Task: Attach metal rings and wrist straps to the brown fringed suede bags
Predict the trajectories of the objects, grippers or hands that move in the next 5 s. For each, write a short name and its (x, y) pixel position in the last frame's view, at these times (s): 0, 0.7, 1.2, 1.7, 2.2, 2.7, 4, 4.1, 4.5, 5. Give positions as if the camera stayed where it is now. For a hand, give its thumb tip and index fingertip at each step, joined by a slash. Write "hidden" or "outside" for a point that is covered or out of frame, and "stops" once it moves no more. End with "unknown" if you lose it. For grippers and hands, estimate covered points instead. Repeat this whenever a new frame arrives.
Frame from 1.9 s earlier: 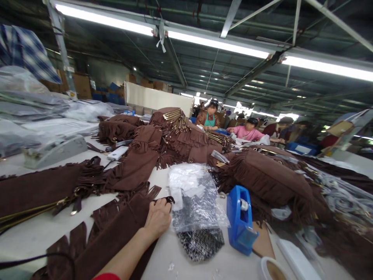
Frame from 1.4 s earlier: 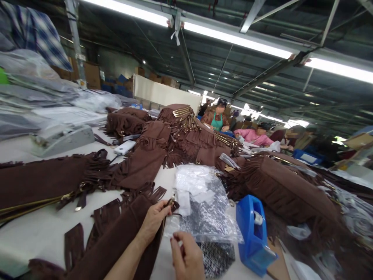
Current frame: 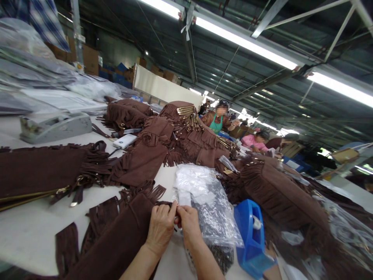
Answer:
left hand: (172, 212)/(176, 202) (171, 211)/(176, 203) (168, 207)/(173, 205) (169, 206)/(174, 207) (170, 206)/(174, 211) (169, 205)/(172, 213) (169, 208)/(172, 211) (168, 207)/(171, 211) (167, 205)/(170, 209) (169, 207)/(172, 206)
right hand: (179, 205)/(176, 213) (179, 208)/(177, 215) (179, 208)/(177, 214) (182, 204)/(180, 208) (184, 201)/(181, 205) (184, 201)/(183, 197) (175, 202)/(178, 209) (174, 202)/(177, 210) (176, 207)/(179, 212) (176, 204)/(173, 207)

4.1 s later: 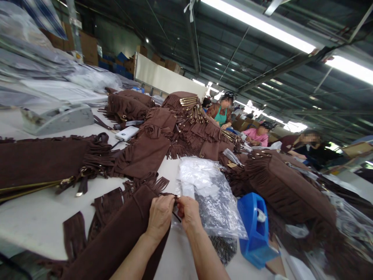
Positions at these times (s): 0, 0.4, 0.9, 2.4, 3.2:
right hand: (178, 194)/(180, 202) (179, 199)/(182, 204) (179, 196)/(176, 199) (176, 200)/(177, 204) (175, 197)/(174, 195)

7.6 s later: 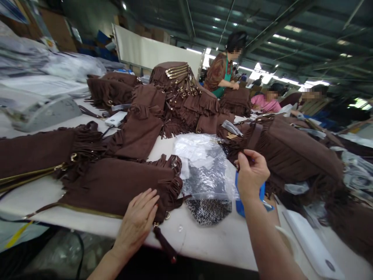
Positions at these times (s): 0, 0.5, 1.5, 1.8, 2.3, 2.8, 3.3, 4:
brown fringed suede bag: (119, 185) (116, 192) (116, 192) (116, 192) (116, 192) (116, 190) (119, 186) (113, 193)
brown wrist strap with metal clasp: (254, 140) (179, 217) (203, 227) (211, 263) (166, 261) (178, 253) (189, 239) (170, 206)
left hand: (154, 206)/(159, 197) (176, 259)/(183, 243) (173, 256)/(172, 264) (172, 254)/(170, 266) (167, 239)/(166, 260) (143, 229)/(156, 214) (161, 216)/(169, 206) (160, 211)/(161, 214)
right hand: (239, 156)/(242, 154) (184, 230)/(184, 220) (199, 236)/(203, 227) (172, 271)/(170, 246) (165, 266)/(162, 252) (181, 259)/(177, 248) (190, 245)/(185, 237) (172, 213)/(170, 212)

